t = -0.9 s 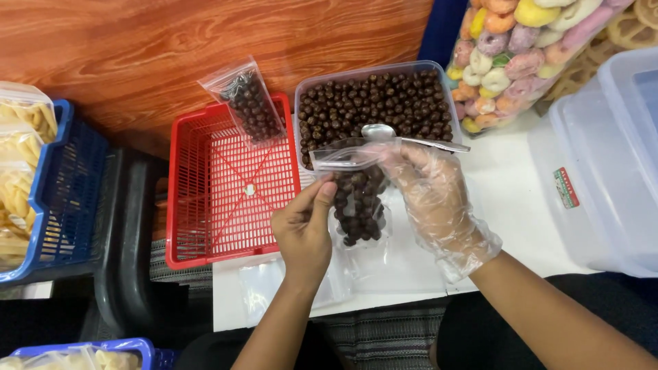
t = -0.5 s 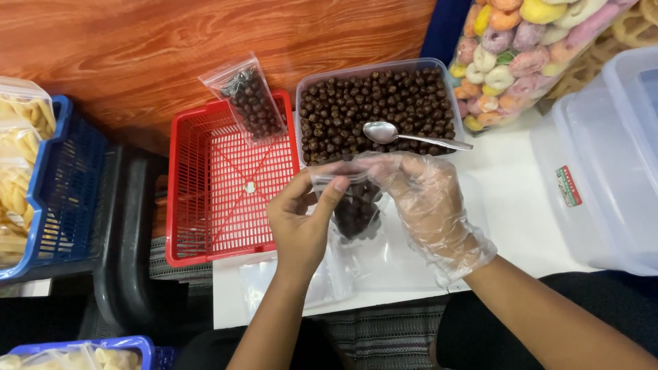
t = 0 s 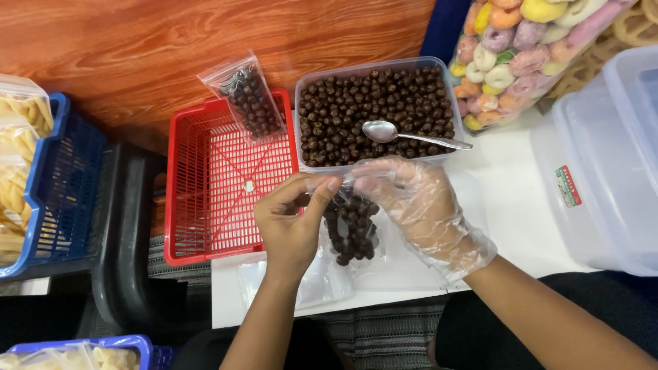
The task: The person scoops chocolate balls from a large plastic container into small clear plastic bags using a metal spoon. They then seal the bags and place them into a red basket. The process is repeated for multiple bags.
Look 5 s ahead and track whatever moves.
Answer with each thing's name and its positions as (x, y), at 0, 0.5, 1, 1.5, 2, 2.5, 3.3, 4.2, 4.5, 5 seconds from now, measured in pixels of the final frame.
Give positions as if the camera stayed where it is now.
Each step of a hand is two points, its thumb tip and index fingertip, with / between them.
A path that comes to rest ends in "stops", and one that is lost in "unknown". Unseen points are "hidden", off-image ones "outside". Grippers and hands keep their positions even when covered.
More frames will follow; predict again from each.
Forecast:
clear zip bag of chocolate balls: (351, 218) (360, 222) (366, 225) (366, 227) (370, 236) (368, 237) (373, 216) (362, 193) (369, 191) (372, 192)
left hand: (340, 179)/(338, 178) (355, 188)/(348, 181) (356, 182)/(349, 175) (353, 182)/(348, 178) (354, 189)/(351, 187) (355, 189)/(350, 185) (344, 182)/(343, 168) (395, 232)/(379, 211) (402, 234)/(381, 218) (339, 188)/(344, 165)
right hand: (353, 174)/(352, 166) (359, 184)/(359, 174) (366, 177)/(365, 168) (362, 175)/(362, 166) (363, 180)/(362, 172) (360, 181)/(362, 176) (366, 156)/(366, 160) (383, 136)/(373, 142) (384, 145)/(381, 144) (394, 134)/(394, 130)

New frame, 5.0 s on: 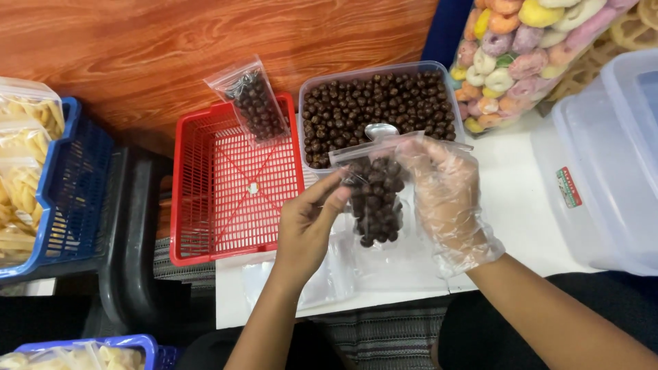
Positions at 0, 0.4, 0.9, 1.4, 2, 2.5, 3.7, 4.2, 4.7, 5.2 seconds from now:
clear zip bag of chocolate balls: (375, 192) (364, 211) (353, 223) (364, 217) (355, 219) (368, 196) (333, 170) (239, 133) (208, 126) (226, 110)
left hand: (343, 189)/(348, 166) (322, 180)/(336, 192) (337, 184)/(333, 194) (344, 183)/(341, 184) (351, 187)/(343, 186) (388, 217)/(367, 189) (351, 180)/(333, 161) (273, 156)/(244, 137) (222, 134)/(199, 125) (237, 121)/(210, 103)
right hand: (397, 136)/(397, 132) (379, 146)/(376, 144) (349, 177)/(352, 189) (357, 166)/(354, 167) (354, 171)/(352, 169) (380, 144)/(373, 138) (359, 177)/(363, 171) (362, 165)/(366, 154) (354, 183)/(351, 172) (345, 196)/(342, 182)

